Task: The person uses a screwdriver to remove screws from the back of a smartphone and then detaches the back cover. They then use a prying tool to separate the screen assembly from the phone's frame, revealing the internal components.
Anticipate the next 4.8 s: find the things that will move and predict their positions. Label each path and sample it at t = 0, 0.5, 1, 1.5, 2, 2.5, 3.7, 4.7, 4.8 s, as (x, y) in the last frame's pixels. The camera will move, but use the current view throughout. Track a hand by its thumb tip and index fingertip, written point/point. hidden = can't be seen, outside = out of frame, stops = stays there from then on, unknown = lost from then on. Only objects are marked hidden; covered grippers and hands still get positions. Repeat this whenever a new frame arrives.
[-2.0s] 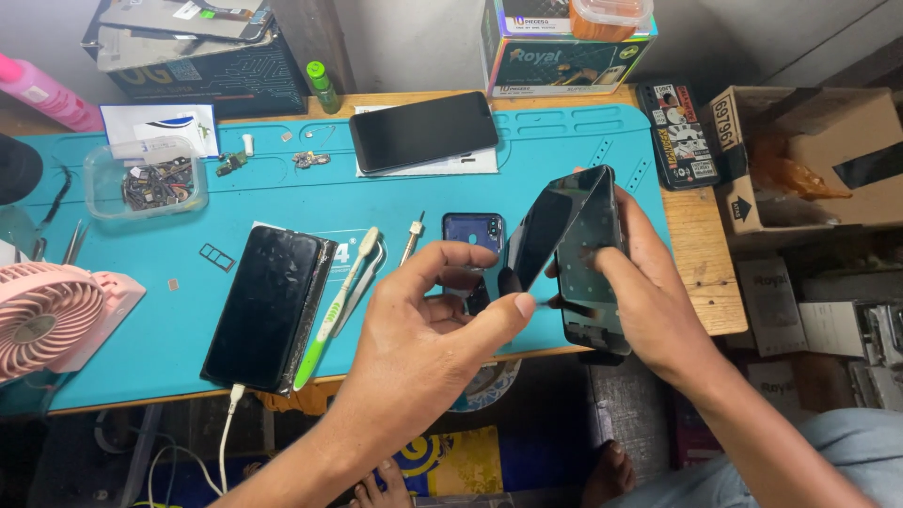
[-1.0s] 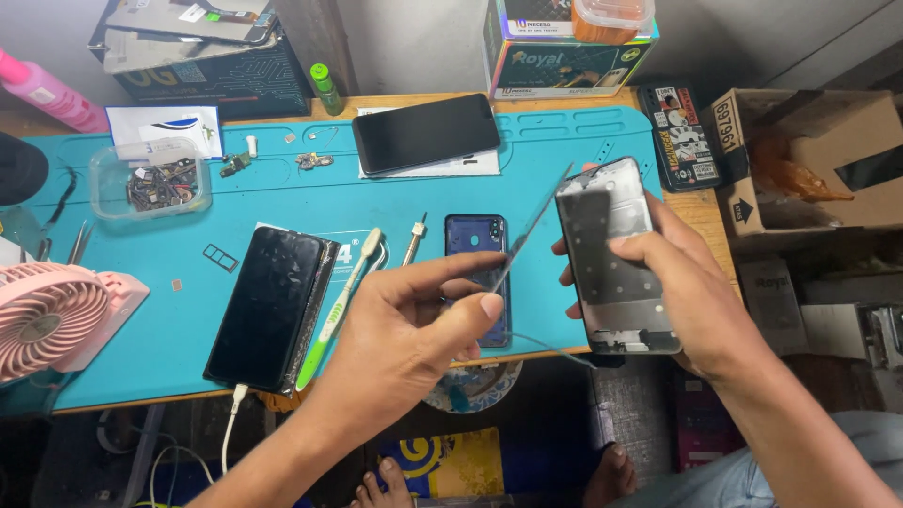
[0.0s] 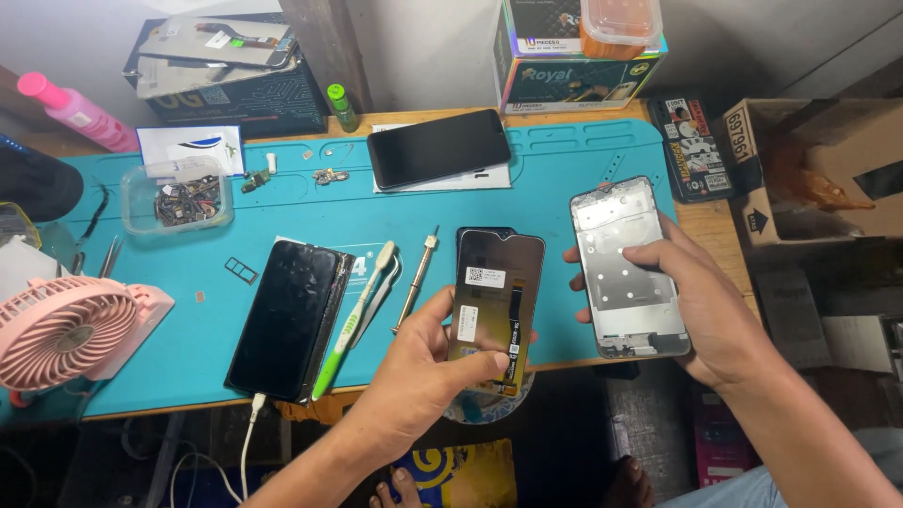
phone screen panel with flex cable: (495, 308) (557, 274) (581, 241) (578, 302) stops
phone frame with battery and board: (629, 268) (661, 262) (645, 277) (625, 272) (581, 274) (543, 260) (546, 278) (550, 280) (553, 287)
left hand: (509, 352)/(504, 293) (536, 305)/(552, 274) (576, 305)/(594, 276) (558, 337)/(555, 284) (597, 380)/(580, 313) (523, 352)/(536, 304) (539, 363)/(547, 325) (534, 372)/(542, 320) (536, 369)/(544, 311)
right hand: (629, 249)/(599, 216) (709, 207)/(617, 204) (688, 226)/(596, 232) (673, 229)/(585, 224) (627, 231)/(544, 229) (580, 247)/(569, 216) (522, 320)/(567, 218) (530, 327)/(565, 222) (541, 325)/(558, 223)

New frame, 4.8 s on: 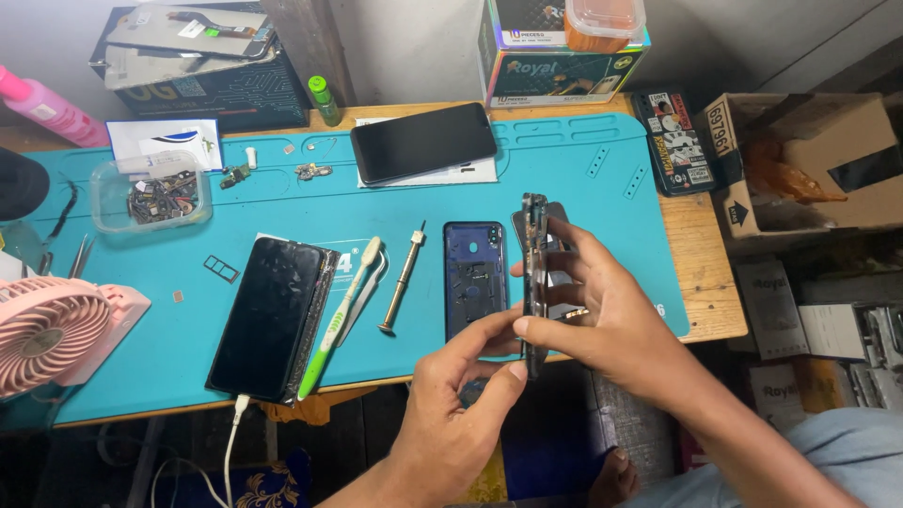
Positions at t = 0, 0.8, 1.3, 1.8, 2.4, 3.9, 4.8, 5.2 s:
phone frame with battery and board: (535, 282) (565, 281) (539, 267) (541, 270) (528, 277) (516, 290) (514, 282) (552, 293)
left hand: (518, 365)/(527, 307) (552, 379)/(520, 280) (512, 331)/(490, 267) (516, 330)/(487, 268) (524, 335)/(504, 271) (479, 304)/(509, 304) (515, 322)/(530, 287) (575, 361)/(546, 295)
right hand: (523, 321)/(539, 218) (589, 315)/(511, 238) (559, 316)/(528, 249) (559, 320)/(520, 249) (579, 280)/(520, 247) (556, 303)/(540, 250) (555, 292)/(540, 242) (584, 266)/(516, 265)

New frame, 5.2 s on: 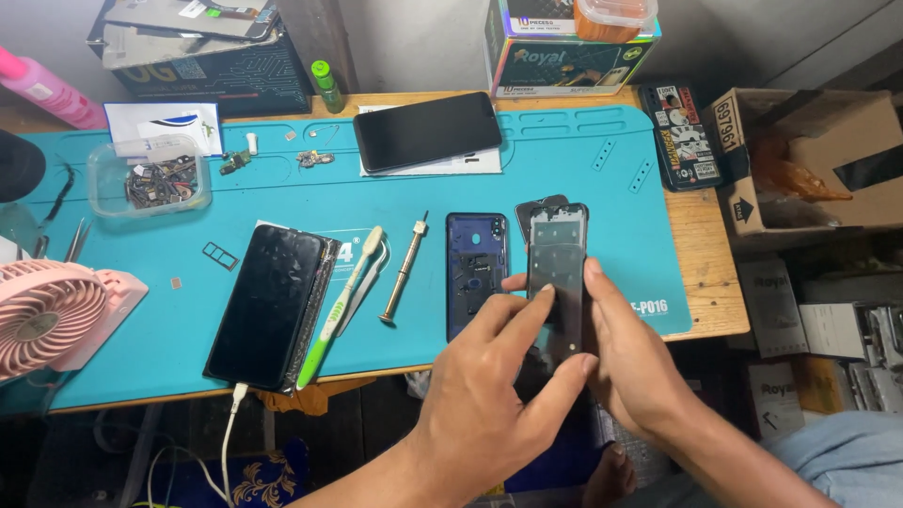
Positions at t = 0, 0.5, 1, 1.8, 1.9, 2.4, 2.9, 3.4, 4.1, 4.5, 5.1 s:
phone screen panel with flex cable: (526, 226) (526, 226) (526, 226) (601, 256) (592, 244) (518, 246) (492, 235) (476, 226) (489, 233) (487, 264) (497, 237)
phone frame with battery and board: (556, 286) (684, 232) (830, 202) (750, 101) (748, 112) (694, 224) (686, 244) (668, 249) (678, 253) stops
left hand: (579, 356)/(550, 289) (480, 296)/(483, 271) (547, 287)/(537, 217) (585, 241)/(565, 219) (578, 223)/(566, 226) (498, 236)/(505, 196) (479, 247)/(477, 197) (461, 241)/(440, 241) (468, 240)/(464, 220) (468, 227)/(489, 247) (467, 231)/(486, 225)
right hand: (589, 260)/(520, 258) (751, 174)/(630, 176) outside/(785, 132) (847, 28)/(715, 33) (843, 36)/(703, 47) (757, 154)/(650, 171) (740, 178)/(640, 193) (718, 185)/(626, 203) unknown

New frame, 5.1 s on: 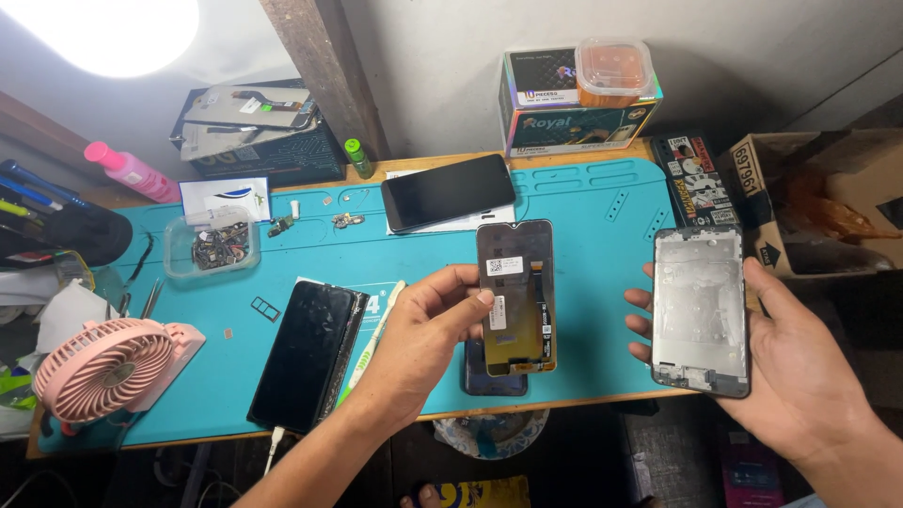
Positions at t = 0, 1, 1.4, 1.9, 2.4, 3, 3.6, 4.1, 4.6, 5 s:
phone screen panel with flex cable: (518, 296) (514, 295) (510, 291) (408, 227) (219, 125) (250, 105) stops
phone frame with battery and board: (700, 310) (702, 310) (700, 310) (701, 317) (691, 311) (692, 305) (850, 273) outside outside (733, 307)
blue phone back cover: (487, 370) (487, 370) (487, 370) (487, 370) (487, 370) (487, 370) (505, 331) (655, 303) (659, 290) (659, 290)
left hand: (490, 291)/(508, 285) (486, 292)/(490, 282) (482, 288)/(487, 278) (391, 244)/(389, 227) (212, 139)/(197, 143) (420, 270)/(417, 248) (510, 415)/(528, 279) (659, 382)/(671, 258) (648, 356)/(643, 268) (441, 300)/(429, 286)
right hand: (747, 255)/(654, 267) (752, 253)/(658, 263) (747, 253)/(654, 264) (733, 179)/(623, 210) (734, 239)/(647, 268) (754, 241)/(661, 258) outside/(786, 210) outside/(890, 218) outside/(869, 219) (793, 248)/(689, 251)

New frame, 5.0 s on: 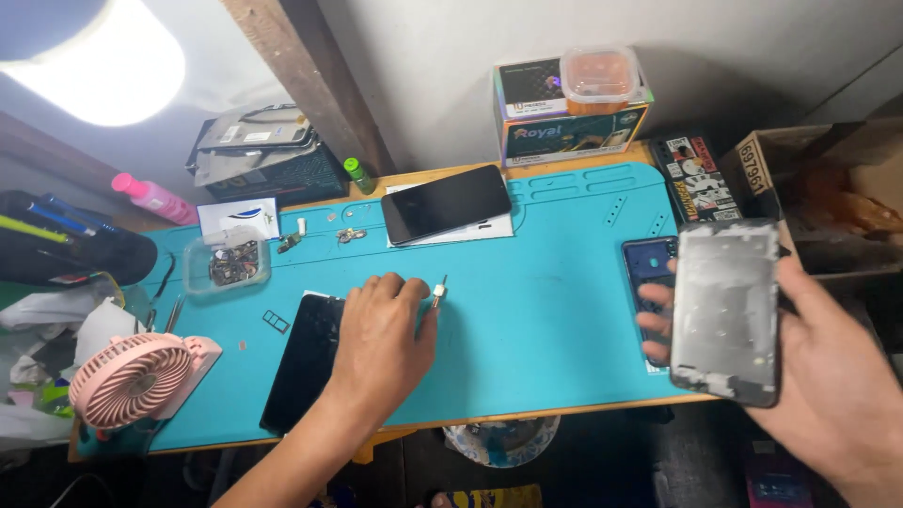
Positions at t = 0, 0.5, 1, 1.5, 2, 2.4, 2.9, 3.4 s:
phone frame with battery and board: (725, 312) (542, 319) (540, 324) (546, 324) (536, 337) (529, 371) (529, 361) (519, 356)
curved metal tweezers: hidden hidden hidden (397, 309) (442, 354) (435, 350) (413, 319) (419, 344)
left hand: (438, 310)/(427, 296) (415, 322)/(404, 320) (408, 315)/(401, 312) (397, 314)/(394, 321) (482, 351)/(462, 363) (472, 353)/(460, 354) (416, 339)/(411, 323) (416, 364)/(416, 344)
right hand: (781, 250)/(681, 255) (544, 308)/(532, 292) (544, 328)/(556, 301) (542, 335)/(550, 320) (537, 349)/(520, 348) (549, 354)/(542, 341) (537, 350)/(541, 325) (516, 394)/(525, 321)

